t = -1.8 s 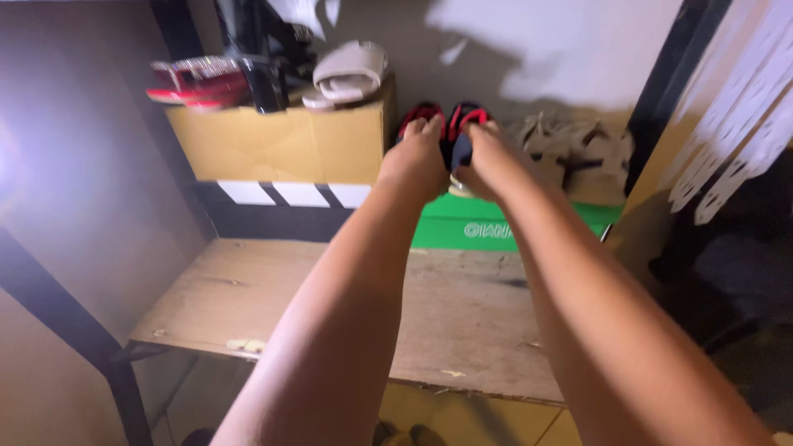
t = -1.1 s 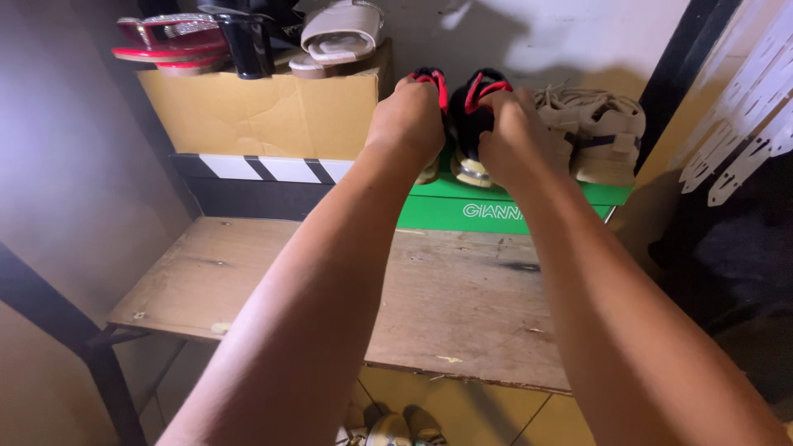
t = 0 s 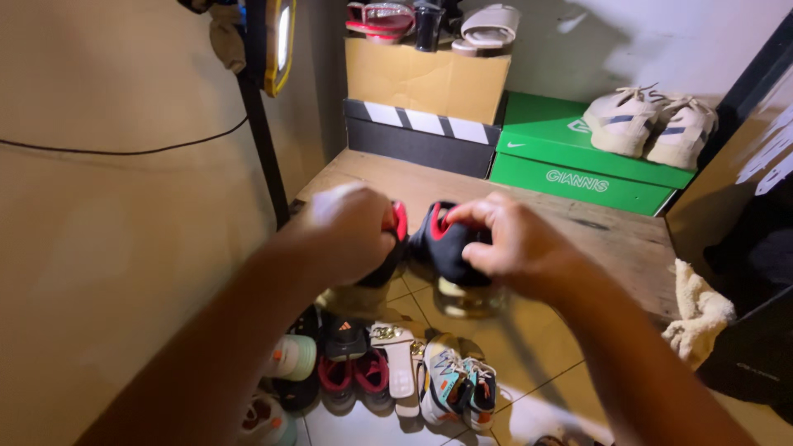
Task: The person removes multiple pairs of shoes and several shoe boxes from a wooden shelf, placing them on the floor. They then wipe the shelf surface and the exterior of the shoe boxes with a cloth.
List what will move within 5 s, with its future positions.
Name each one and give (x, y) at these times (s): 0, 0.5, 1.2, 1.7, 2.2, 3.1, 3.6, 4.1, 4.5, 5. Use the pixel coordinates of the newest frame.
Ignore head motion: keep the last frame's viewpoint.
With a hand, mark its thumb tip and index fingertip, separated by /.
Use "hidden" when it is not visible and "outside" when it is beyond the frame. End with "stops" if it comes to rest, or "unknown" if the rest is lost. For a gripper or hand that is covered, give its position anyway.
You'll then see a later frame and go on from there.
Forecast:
black and red sneaker: (375, 254) (399, 316) (397, 320) (397, 320) (397, 320) (397, 320) (397, 320) hidden hidden hidden
black and red sneaker: (454, 251) (435, 312) (434, 312) (434, 312) (434, 312) (434, 312) (434, 312) (434, 312) hidden hidden
white lace-up sneaker: (623, 120) (623, 120) (623, 120) (623, 120) (633, 86) (618, 104) (486, 160) (351, 270) (341, 300) (345, 327)
white lace-up sneaker: (682, 131) (682, 131) (682, 131) (682, 131) (690, 96) (665, 121) (527, 167) (413, 252) (399, 278) (398, 321)
left hand: (387, 240)/(382, 235) (405, 334)/(401, 326) (418, 353)/(412, 346) (575, 152)/(560, 115) (642, 115)/(646, 78) (599, 125)/(604, 103) (470, 194)/(462, 166) (348, 319)/(352, 292) (347, 364)/(350, 341) (354, 391)/(357, 371)
right hand: (472, 254)/(446, 226) (436, 339)/(428, 320) (429, 351)/(421, 334) (568, 161)/(584, 121) (647, 129)/(674, 90) (686, 131)/(680, 116) (526, 193)/(527, 167) (404, 309)/(399, 288) (398, 370)/(387, 351) (413, 376)/(412, 360)

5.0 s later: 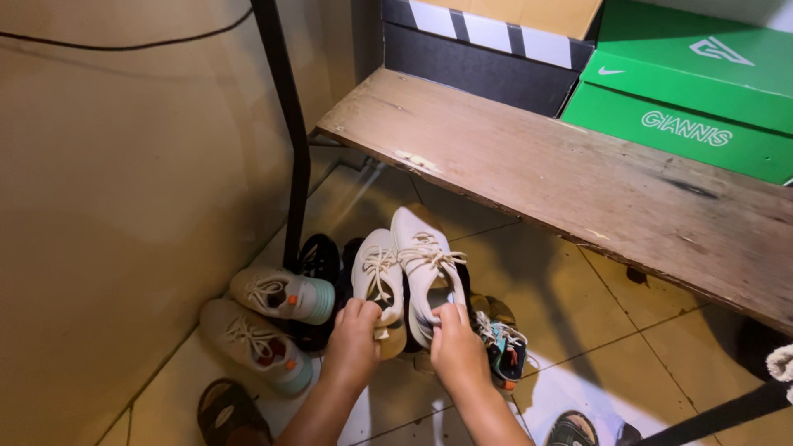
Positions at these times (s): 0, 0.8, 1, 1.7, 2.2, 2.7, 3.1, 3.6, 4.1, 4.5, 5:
white lace-up sneaker: (378, 282) (390, 266) (378, 259) stops
white lace-up sneaker: (428, 270) (444, 275) (453, 251) stops
pair of white slide sandals: outside outside outside outside outside outside outside outside (400, 249) (410, 280) (404, 289)
left hand: (372, 336)/(378, 316) (410, 313)/(415, 296) (441, 273)/(430, 230) (556, 42)/outside outside outside outside outside (399, 306)/(380, 266) (404, 313)/(392, 289) (395, 316)/(379, 290)
right hand: (437, 329)/(438, 313) (434, 317)/(441, 287) (443, 266)/(455, 227) (565, 48)/outside outside outside outside outside (425, 274)/(420, 232) (423, 295)/(425, 272) (422, 306)/(434, 280)

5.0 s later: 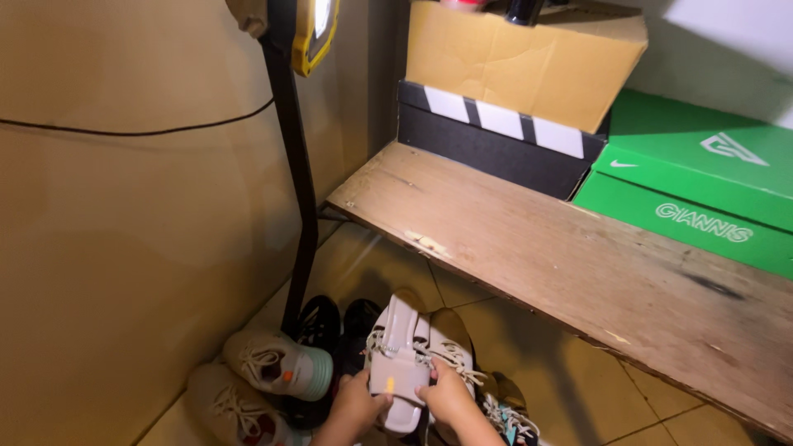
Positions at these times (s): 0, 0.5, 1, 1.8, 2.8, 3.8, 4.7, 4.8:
pair of white slide sandals: (399, 365) (389, 335) stops
pair of black high-heeled sandals: (527, 11) (527, 11) outside outside outside (413, 347) (435, 366) (434, 365)
left hand: (388, 401)/(372, 368) (447, 192)/(431, 167) outside outside (530, 58)/(515, 2) (419, 407)/(416, 373) (428, 441)/(410, 377) (427, 435)/(402, 369)
right hand: (417, 390)/(431, 358) (486, 181)/(489, 155) outside outside (523, 43)/(527, 29) (427, 430)/(423, 389) (449, 427)/(454, 395) (447, 429)/(454, 397)

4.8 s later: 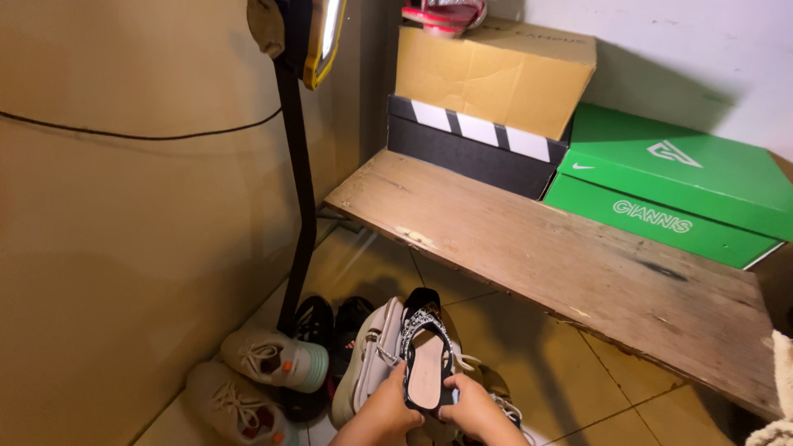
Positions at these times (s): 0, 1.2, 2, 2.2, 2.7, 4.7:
pair of black high-heeled sandals: (426, 357) (434, 281) stops
pair of red sandals with silver straps: (444, 16) (444, 16) outside outside (445, 21) (332, 323)
left hand: (421, 418)/(397, 361) (452, 62)/(413, 21) outside outside (417, 63)/(382, 51) (420, 196)/(419, 197)
right hand: (440, 416)/(446, 387) (466, 63)/(485, 38) (470, 60)/(478, 40) (480, 71)/(485, 54) (479, 65)/(469, 65) (476, 170)/(472, 161)

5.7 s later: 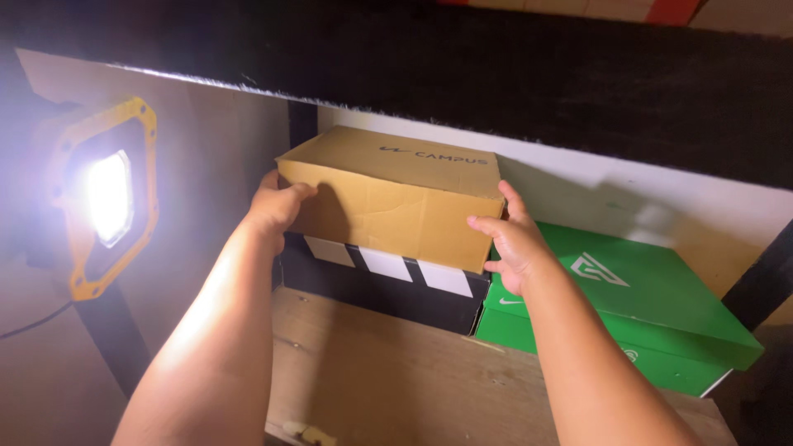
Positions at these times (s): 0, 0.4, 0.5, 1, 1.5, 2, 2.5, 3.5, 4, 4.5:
brown Campus shoe box: (394, 198) (392, 226) (395, 238) (396, 285) (372, 342) outside outside outside outside outside
left hand: (313, 187)/(290, 170) (285, 208)/(264, 191) (255, 226)/(253, 215) (214, 300)/(266, 301) (156, 385)/(222, 366) outside outside outside outside (360, 340)/(319, 299)
right hand: (470, 220)/(506, 183) (506, 230)/(536, 197) (530, 250)/(548, 219) (549, 315)/(531, 294) (554, 398)/(511, 355) outside outside outside outside (403, 327)/(407, 276)

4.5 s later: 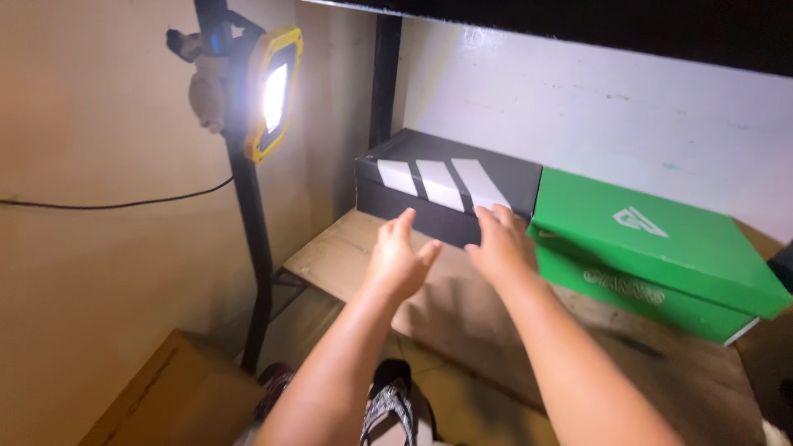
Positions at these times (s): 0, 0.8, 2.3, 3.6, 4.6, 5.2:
black shoe box with white stripes: (449, 186) (455, 204) (409, 243) (386, 329) (131, 419) (155, 407)
left hand: (436, 245)/(406, 210) (403, 262)/(381, 229) (327, 214)/(288, 211) (215, 308)/(261, 333) outside (74, 405)/(23, 393)
right hand: (469, 250)/(480, 207) (507, 237)/(498, 210) (490, 294)/(509, 252) (536, 356)/(507, 348) (218, 322)/(243, 291) (266, 337)/(285, 288)

